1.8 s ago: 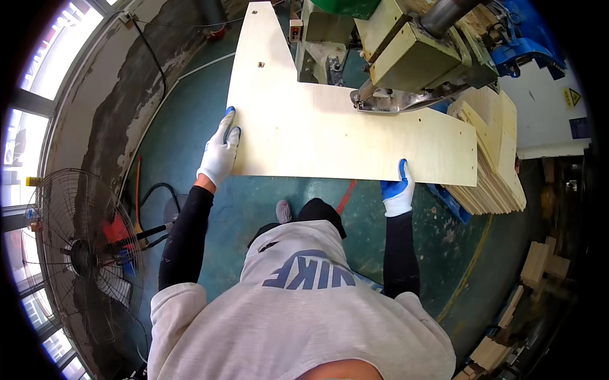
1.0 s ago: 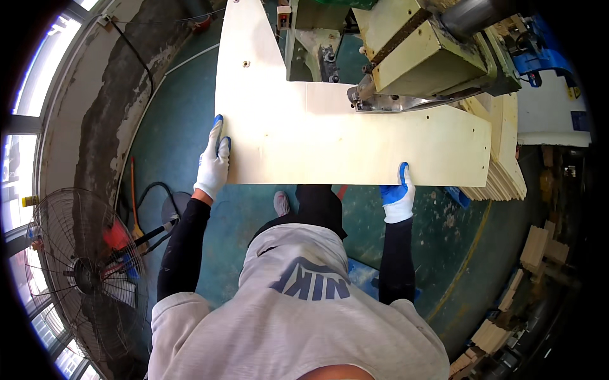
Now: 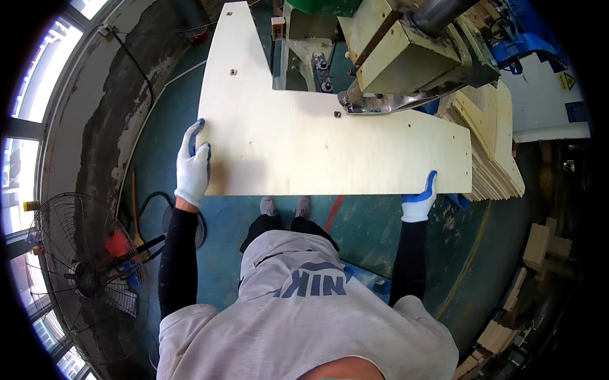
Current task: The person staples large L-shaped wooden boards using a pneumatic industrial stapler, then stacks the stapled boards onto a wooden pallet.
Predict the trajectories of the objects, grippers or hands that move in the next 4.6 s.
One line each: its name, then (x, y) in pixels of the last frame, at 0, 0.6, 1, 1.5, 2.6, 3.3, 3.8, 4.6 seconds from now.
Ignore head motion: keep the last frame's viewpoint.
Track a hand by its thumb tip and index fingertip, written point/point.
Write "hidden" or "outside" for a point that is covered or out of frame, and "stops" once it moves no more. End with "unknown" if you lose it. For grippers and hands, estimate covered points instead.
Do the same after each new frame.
pale L-shaped plywood board: (312, 144) (256, 151) (255, 136) (259, 137) (211, 141) (213, 143) (212, 145) (210, 140)
left hand: (207, 144)/(203, 122) (138, 146)/(133, 131) (150, 134)/(140, 117) (156, 134)/(148, 117) (109, 148)/(107, 142) (112, 146)/(113, 140) (113, 149)/(113, 144) (109, 144)/(111, 142)
right hand: (436, 173)/(424, 160) (378, 175)/(366, 164) (375, 161)/(364, 150) (379, 162)/(368, 152) (379, 164)/(376, 152) (376, 170)/(377, 160) (374, 177)/(376, 169) (372, 171)/(373, 161)

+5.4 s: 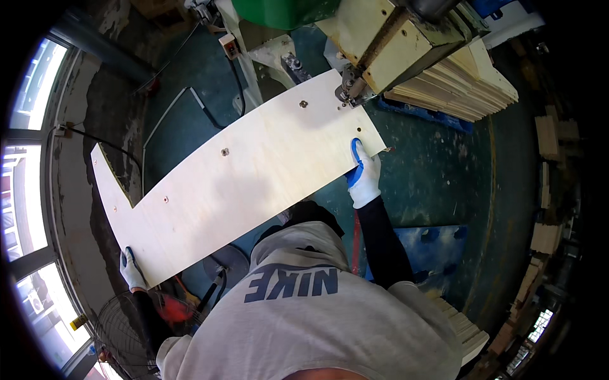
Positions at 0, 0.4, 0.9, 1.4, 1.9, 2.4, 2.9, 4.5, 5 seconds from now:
pale L-shaped plywood board: (211, 199) (206, 195) (203, 196) (203, 190) (201, 180) (206, 205) (362, 209) (460, 35) (512, 90)
left hand: (126, 249)/(127, 246) (121, 248)/(122, 244) (124, 254)/(125, 250) (124, 254)/(124, 249) (115, 248)/(115, 243) (121, 273)/(121, 268) (265, 246)/(263, 243) (442, 34)/(426, 22) (457, 40)/(445, 26)
right hand: (358, 141)/(357, 135) (355, 144)/(351, 139) (343, 135)/(336, 131) (337, 124)/(332, 121) (338, 121)/(331, 122) (357, 158)/(349, 146) (482, 207)/(485, 194) (487, 54)/(490, 55) (477, 55)/(479, 54)

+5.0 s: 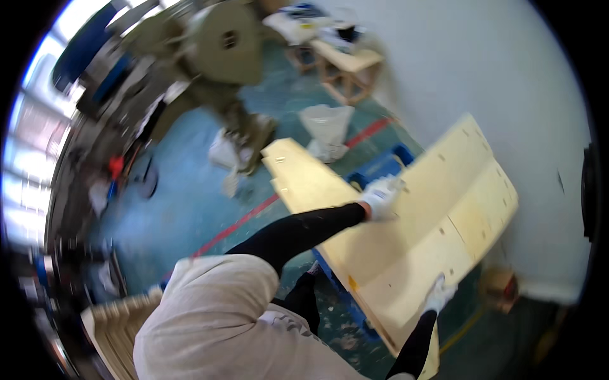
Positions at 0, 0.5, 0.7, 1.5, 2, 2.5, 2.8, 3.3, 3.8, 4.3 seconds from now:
L-shaped plywood board with yellow stripe: hidden (87, 349) (87, 349) (87, 342) (109, 344) (77, 297) (59, 252) (112, 203) (138, 199) (135, 194)
left hand: (393, 216)/(397, 183) (144, 270)/(138, 265) (96, 292)/(90, 298) (128, 315)/(123, 332) (154, 339)/(154, 357) (130, 307)/(128, 305) (112, 253)/(107, 253) (111, 221)/(112, 209) (129, 129)/(133, 133) (130, 128)/(132, 129)
right hand: (441, 275)/(454, 278) (262, 219)/(269, 211) (198, 242)/(201, 237) (109, 315)/(112, 318) (130, 316)/(130, 315) (99, 258)/(96, 258) (147, 271)/(151, 249) (159, 217)/(172, 212) (146, 226)/(157, 226) (144, 220)/(153, 220)

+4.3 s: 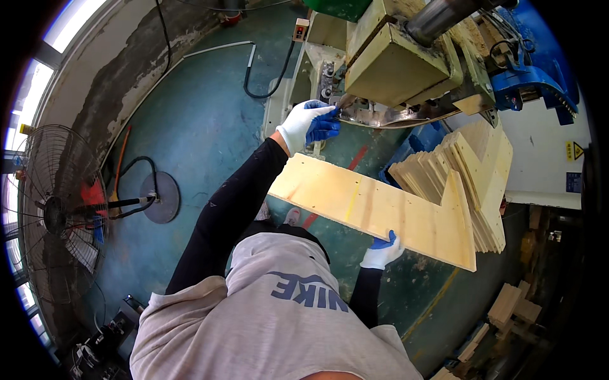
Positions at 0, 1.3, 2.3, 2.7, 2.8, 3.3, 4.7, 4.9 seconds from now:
L-shaped plywood board with yellow stripe: (381, 209) (392, 219) (391, 199) (392, 201) (393, 199) (394, 202) (398, 219) (407, 215)
left hand: (331, 106)/(331, 108) (281, 141)/(280, 112) (270, 126)/(275, 103) (275, 125)/(281, 105) (273, 124)/(279, 104) (276, 118)/(283, 102) (308, 117)/(302, 125) (318, 109)/(312, 119)
right hand: (395, 231)/(402, 225) (404, 252)/(408, 244) (405, 244)/(405, 231) (407, 244)/(406, 231) (408, 244)/(406, 229) (414, 250)/(413, 236) (411, 269)/(412, 256) (416, 263)/(416, 250)

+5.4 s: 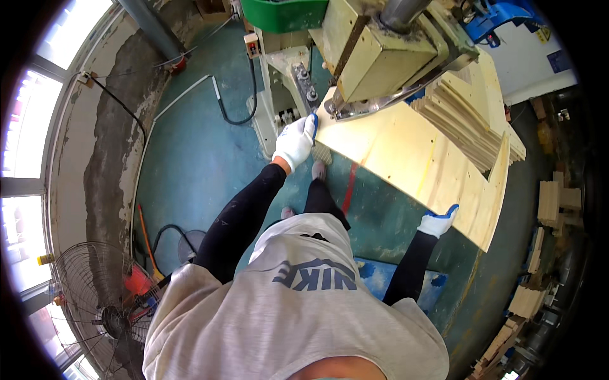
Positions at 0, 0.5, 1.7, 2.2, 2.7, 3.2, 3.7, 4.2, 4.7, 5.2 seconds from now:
L-shaped plywood board with yellow stripe: (438, 173) (435, 169) (357, 159) (357, 156) (356, 160) (281, 163) (277, 134) (280, 132) (278, 129) (254, 142)
left hand: (314, 117)/(312, 126) (296, 145)/(296, 156) (215, 128)/(203, 111) (216, 118)/(207, 102) (235, 165)/(250, 147) (176, 167)/(181, 153) (179, 139)/(190, 128) (223, 145)/(238, 139) (230, 136)/(241, 130) (199, 142)/(210, 134)
right hand: (457, 207)/(453, 196) (454, 202)/(447, 189) (394, 181)/(387, 170) (413, 194)/(406, 179) (432, 209)/(424, 196) (369, 218)/(363, 205) (370, 192)/(365, 180) (368, 187)/(363, 177) (425, 232)/(416, 210) (404, 186)/(401, 184)

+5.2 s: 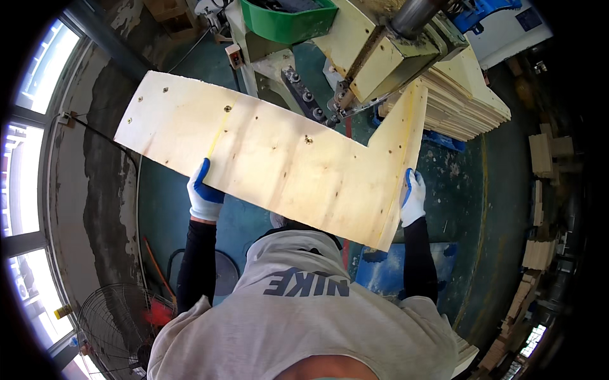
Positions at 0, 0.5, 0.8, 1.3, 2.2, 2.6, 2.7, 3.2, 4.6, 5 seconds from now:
L-shaped plywood board with yellow stripe: (259, 154) (206, 164) (201, 146) (201, 146) (188, 124) (135, 157) (137, 156) (145, 155) (367, 207) (491, 168)
left hand: (203, 163)/(213, 153) (168, 182)/(168, 168) (172, 163)/(169, 151) (177, 157)/(170, 145) (200, 170)/(196, 158) (149, 205)/(150, 190) (151, 204)/(152, 190) (158, 200)/(157, 187) (341, 213)/(344, 210) (484, 194)/(480, 186)
right hand: (406, 172)/(403, 170) (364, 171)/(362, 169) (351, 141)/(348, 140) (348, 143)/(345, 138) (323, 167)/(321, 160) (304, 148)/(298, 149) (305, 148)/(300, 148) (308, 151)/(303, 147) (448, 215)/(442, 215) (496, 251)/(496, 256)

